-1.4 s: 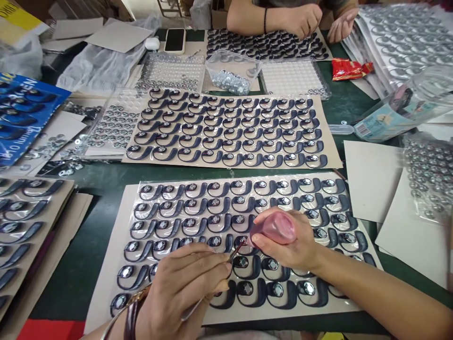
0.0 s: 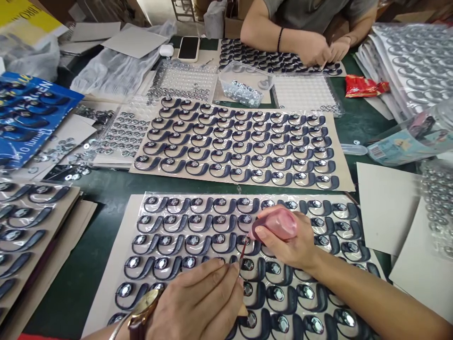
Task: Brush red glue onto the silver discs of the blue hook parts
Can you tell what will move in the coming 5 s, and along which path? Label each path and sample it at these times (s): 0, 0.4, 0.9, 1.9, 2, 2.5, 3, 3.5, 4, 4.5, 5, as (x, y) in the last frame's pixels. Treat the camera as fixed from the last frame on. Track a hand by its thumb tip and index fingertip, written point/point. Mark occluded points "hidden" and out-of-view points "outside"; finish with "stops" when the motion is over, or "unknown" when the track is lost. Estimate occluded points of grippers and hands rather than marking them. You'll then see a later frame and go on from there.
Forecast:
red glue squeeze bottle: (275, 225) (281, 223) (281, 222) (276, 230) (279, 215) (276, 200) (275, 200) (278, 198) (278, 198) (276, 201) (279, 180)
red-tipped metal tweezers: (240, 263) (240, 262) (239, 263) (210, 260) (217, 259) (239, 235) (242, 236) (242, 234) (242, 233) (233, 233) (228, 234)
left hand: (235, 312)/(245, 290) (226, 312)/(244, 289) (226, 302)/(243, 284) (220, 260)/(234, 256) (219, 267)/(236, 262) (237, 268)/(246, 252) (237, 277)/(248, 260) (238, 271)/(248, 257) (232, 269)/(246, 253) (221, 248)/(240, 240) (222, 246)/(238, 237)
right hand: (258, 230)/(260, 224) (262, 227)/(263, 217) (263, 228)/(266, 223) (258, 243)/(261, 228) (263, 231)/(264, 222) (260, 205)/(262, 198) (258, 206)/(262, 199) (261, 202)/(263, 197) (263, 199)/(265, 200) (260, 205)/(262, 201) (269, 189)/(266, 186)

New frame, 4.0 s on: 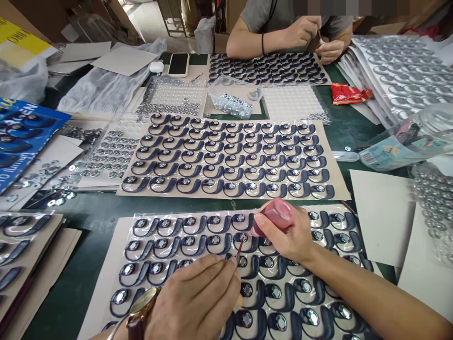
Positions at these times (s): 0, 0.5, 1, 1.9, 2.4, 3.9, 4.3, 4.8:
red glue squeeze bottle: (273, 217) (271, 221) (272, 200) (263, 199) (268, 197) (269, 200) (265, 202) (293, 181)
red-tipped metal tweezers: (237, 259) (228, 261) (222, 262) (235, 238) (235, 238) (230, 243) (210, 238) (192, 227)
left hand: (228, 305)/(243, 283) (215, 279)/(235, 269) (216, 277)/(233, 266) (230, 280)/(242, 259) (229, 278)/(242, 257) (220, 263)/(238, 251) (216, 239)/(228, 233) (205, 219)/(215, 220)
right hand: (258, 219)/(260, 220) (255, 226)/(258, 221) (262, 211)/(260, 206) (248, 205)/(251, 200) (254, 200)/(255, 197) (255, 199)/(258, 203) (249, 206)/(253, 203) (287, 171)/(278, 187)

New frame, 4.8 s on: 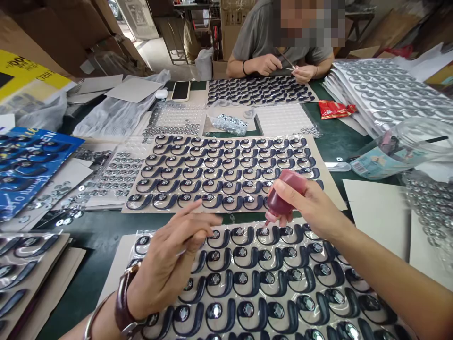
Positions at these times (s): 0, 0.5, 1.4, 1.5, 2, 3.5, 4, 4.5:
red glue squeeze bottle: (285, 195) (301, 205) (351, 204) (349, 203) (332, 189) (444, 284) (403, 273) (367, 263)
red-tipped metal tweezers: (193, 242) (231, 237) (233, 250) (230, 253) (236, 250) hidden outside outside
cardboard sheet of blue hook parts: (239, 294) (239, 294) (239, 294) (239, 294) (239, 294) hidden (221, 317) (209, 309)
left hand: (204, 234)/(214, 235) (239, 237)/(240, 227) (224, 242)/(240, 236) (223, 243)/(240, 236) (220, 243)/(246, 237) unknown
right hand: (278, 186)/(272, 200) (296, 193)/(286, 206) (371, 196)/(362, 206) (371, 195)/(364, 205) (353, 191)/(340, 184) (420, 298)/(408, 282) unknown

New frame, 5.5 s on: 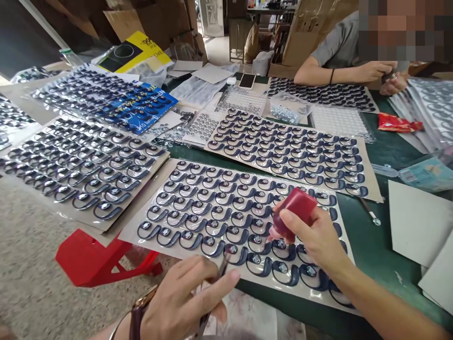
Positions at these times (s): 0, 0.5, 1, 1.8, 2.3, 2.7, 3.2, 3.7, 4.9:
red glue squeeze bottle: (293, 213) (289, 234) (283, 243) (285, 238) (287, 236) (288, 234) (286, 239) (295, 240) (283, 220)
red-tipped metal tweezers: (216, 286) (247, 276) (252, 276) (253, 272) (252, 271) (252, 268) (232, 277) (223, 254) (256, 244)
left hand: (221, 298)/(236, 275) (250, 314)/(252, 287) (262, 315)/(258, 292) (258, 310)/(257, 290) (258, 306)/(256, 287) (253, 296)/(257, 283) (239, 278)/(255, 273) (235, 256)/(247, 257) (259, 267)/(260, 257)
right hand: (281, 216)/(277, 214) (272, 241)/(274, 230) (264, 255)/(270, 245) (267, 244)/(275, 243) (267, 242)/(277, 242) (269, 240)/(274, 243) (267, 244)/(273, 246) (275, 252)/(277, 237) (265, 227)/(272, 220)

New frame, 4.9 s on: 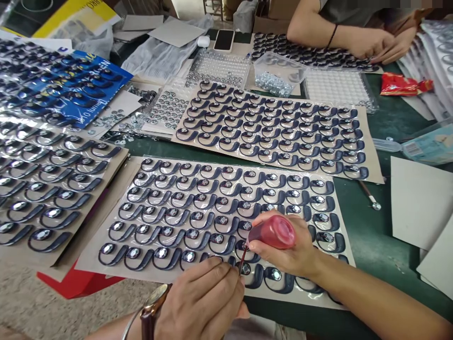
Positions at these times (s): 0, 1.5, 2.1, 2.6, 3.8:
red glue squeeze bottle: (273, 233) (279, 224) (278, 227) (277, 245) (298, 222)
red-tipped metal tweezers: (240, 269) (239, 267) (216, 284) (204, 262) (207, 271)
left hand: (243, 308)/(246, 286) (237, 295)/(245, 280) (224, 280)/(242, 271) (220, 259)/(234, 257) (221, 265)/(239, 264)
right hand: (251, 244)/(259, 234) (258, 233)/(263, 232) (258, 237)/(264, 236) (251, 264)/(260, 240) (279, 227)/(278, 219)

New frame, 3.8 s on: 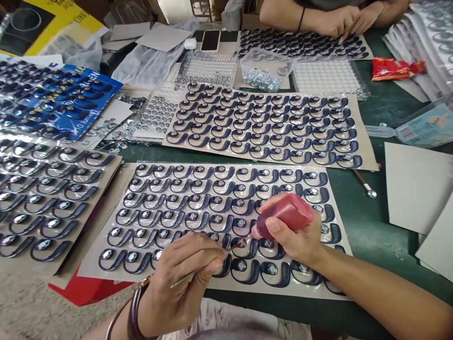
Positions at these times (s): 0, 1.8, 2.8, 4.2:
red glue squeeze bottle: (285, 216) (359, 198) (266, 177) (346, 205)
red-tipped metal tweezers: (197, 270) (170, 290) (207, 285) (177, 302)
left hand: (212, 263)/(229, 262) (188, 282)/(193, 262) (214, 279)/(229, 266) (191, 295)/(201, 272)
right hand: (266, 222)/(265, 214) (357, 177)/(343, 187) (273, 179)/(271, 187) (371, 195)/(367, 206)

